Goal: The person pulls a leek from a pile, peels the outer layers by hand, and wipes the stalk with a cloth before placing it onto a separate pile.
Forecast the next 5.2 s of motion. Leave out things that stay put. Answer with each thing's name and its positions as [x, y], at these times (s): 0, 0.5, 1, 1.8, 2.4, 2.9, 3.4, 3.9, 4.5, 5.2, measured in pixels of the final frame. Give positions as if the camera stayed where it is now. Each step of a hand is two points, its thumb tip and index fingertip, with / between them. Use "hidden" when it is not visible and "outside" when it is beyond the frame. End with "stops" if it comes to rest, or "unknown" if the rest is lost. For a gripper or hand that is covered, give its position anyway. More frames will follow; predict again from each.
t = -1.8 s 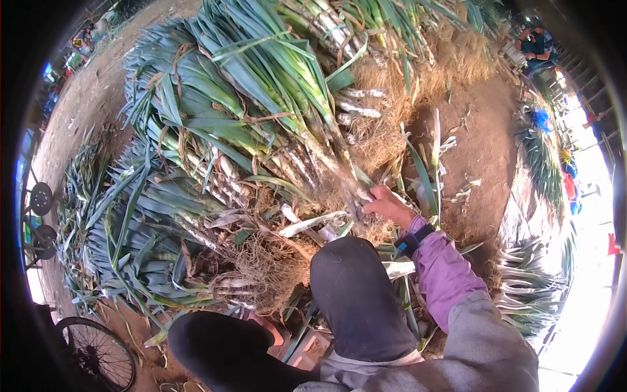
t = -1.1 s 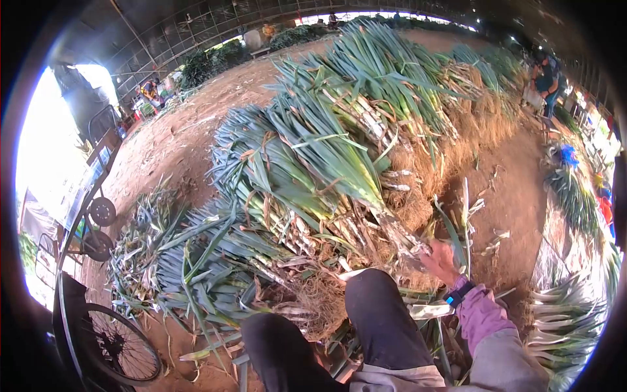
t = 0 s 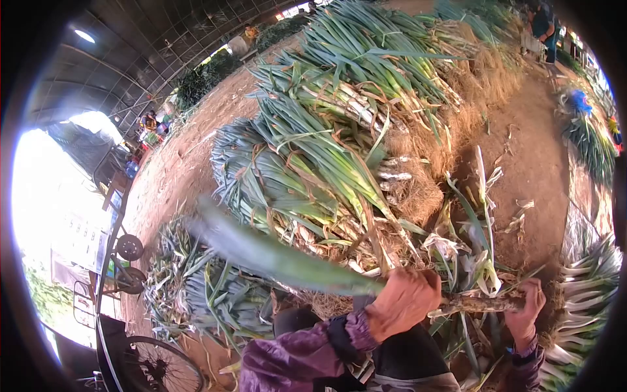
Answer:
leek with long white stalk: [377, 290] [362, 365] [345, 347] [316, 326] [325, 358] [340, 352] [334, 345] [306, 346] [319, 362] [319, 368]
long green leek leaf: hidden hidden hidden hidden hidden hidden outside [379, 384] [475, 146] hidden
left hand: [422, 289]/[416, 282] [393, 348]/[381, 342] [319, 368]/[307, 350] [304, 352]/[299, 342] outside/[289, 391] [326, 381]/[325, 369] [324, 372]/[320, 363] [299, 373]/[296, 366] outside/[296, 383] outside/[302, 381]
right hand: [507, 297]/[522, 285] [459, 311]/[442, 309] [432, 271]/[425, 278] [328, 319]/[331, 329] [357, 319]/[338, 316] [357, 329]/[347, 338] [338, 347]/[333, 350] [409, 291]/[403, 296] [501, 166]/[497, 149] [342, 360]/[339, 343]

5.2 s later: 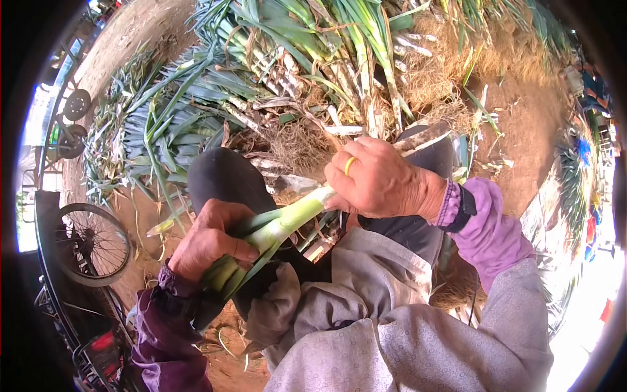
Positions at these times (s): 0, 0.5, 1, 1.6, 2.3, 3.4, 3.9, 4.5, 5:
leek with long white stalk: [299, 212] [300, 211] [305, 213] [307, 214] [307, 213] [261, 139] [273, 137] [282, 140] [302, 145]
left hand: [252, 258]/[263, 236] [260, 250]/[268, 233] [267, 250]/[271, 228] [269, 247]/[270, 230] [270, 245]/[266, 224] [255, 204]/[251, 194] [266, 211]/[269, 198] [276, 215]/[276, 200] [295, 228]/[275, 222]
right hand: [334, 206]/[339, 174] [337, 190]/[354, 178] [350, 200]/[354, 187] [351, 192]/[348, 180] [329, 204]/[344, 187] [270, 154]/[296, 158] [296, 148]/[304, 154] [314, 128]/[328, 129] [327, 131]/[340, 138]

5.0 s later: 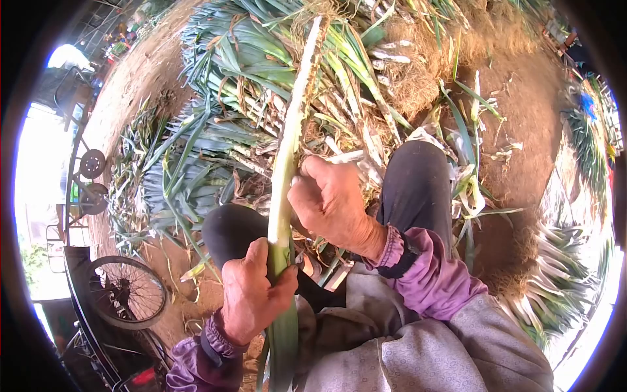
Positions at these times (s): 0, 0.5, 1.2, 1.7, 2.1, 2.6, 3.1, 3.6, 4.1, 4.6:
leek with long white stalk: [280, 201] [269, 208] [286, 191] [325, 248] [281, 238] [291, 254] [290, 233] [263, 217] [277, 215] [281, 216]
strip of leek skin: hidden [313, 127] [306, 85] [402, 91] hidden hidden hidden hidden hidden hidden
left hand: [289, 269]/[270, 268] [268, 284]/[267, 252] [297, 261]/[292, 247] [277, 304]/[312, 312] [275, 309]/[283, 298] [265, 318]/[295, 319] [294, 318]/[298, 291] [285, 303]/[283, 279] [298, 285]/[286, 271] [299, 277]/[284, 266]
right hand: [299, 183]/[312, 187] [325, 157]/[324, 159] [306, 135]/[310, 130] [424, 63]/[421, 69] [412, 75]/[408, 74] [348, 60]/[345, 77] [327, 46]/[337, 61] [360, 128]/[362, 142] [286, 213]/[302, 214] [300, 210]/[305, 213]

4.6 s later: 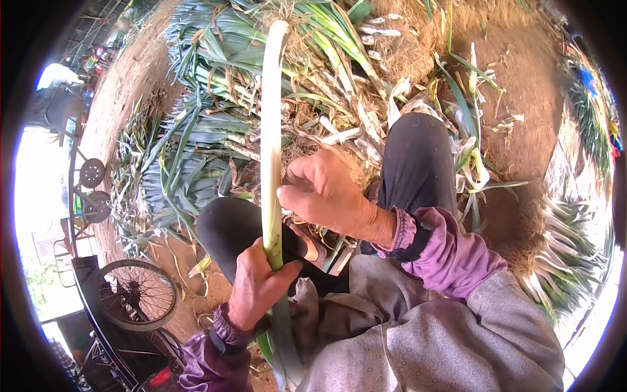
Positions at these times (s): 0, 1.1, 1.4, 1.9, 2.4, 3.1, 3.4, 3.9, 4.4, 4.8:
leek with long white stalk: [271, 201] [307, 227] [297, 221] [272, 229] [280, 240] [271, 262] [282, 256] [278, 266] [273, 271] [283, 267]
grey cloth rag: [304, 309] [304, 309] [304, 309] [304, 309] [251, 309] [225, 292] [262, 268] [242, 268] [229, 271] [231, 318]
left hand: [297, 264]/[281, 253] [312, 303]/[308, 300] [302, 298]/[301, 286] [232, 267]/[206, 239] [252, 325]/[230, 314] [230, 307]/[215, 302] [255, 293]/[242, 288] [249, 295]/[237, 293] [228, 288]/[217, 279] [196, 315]/[192, 312]
right hand: [289, 193]/[296, 196] [421, 14]/[422, 23] [424, 45]/[437, 56] [382, 122]/[388, 119] [394, 154]/[404, 139] [433, 178]/[446, 177] [442, 200]/[452, 199] [441, 206]/[457, 209] [440, 208]/[457, 211] [451, 244]/[456, 228]

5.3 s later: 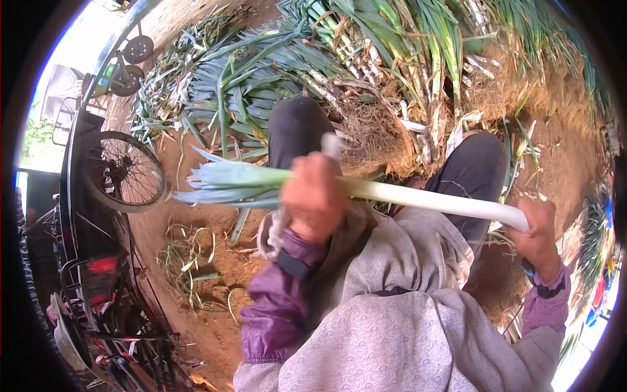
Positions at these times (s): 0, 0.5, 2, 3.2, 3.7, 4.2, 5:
leek with long white stalk: [358, 188] [355, 211] [341, 231] hidden hidden hidden [535, 359]
grey cloth rag: [328, 152] [278, 241] [306, 176] hidden hidden hidden hidden
left hand: [326, 178]/[327, 161] [333, 191]/[337, 181] [294, 192]/[296, 184] unknown
right hand: [504, 222]/[518, 220] [511, 219]/[524, 233] [502, 232]/[511, 239] unknown

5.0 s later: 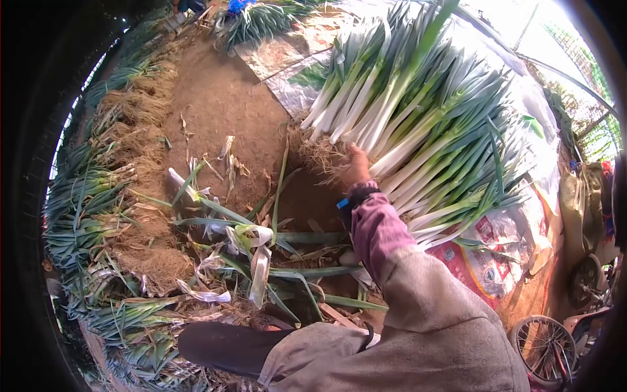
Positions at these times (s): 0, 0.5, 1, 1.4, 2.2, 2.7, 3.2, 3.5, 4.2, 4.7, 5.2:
leek with long white stalk: [397, 90] [354, 113] [298, 147] hidden hidden hidden hidden hidden hidden hidden hidden
thick leek with curved root end: [166, 328] [166, 328] [166, 328] [166, 328] [162, 324] [149, 339] [151, 374] [147, 375] outside outside outside

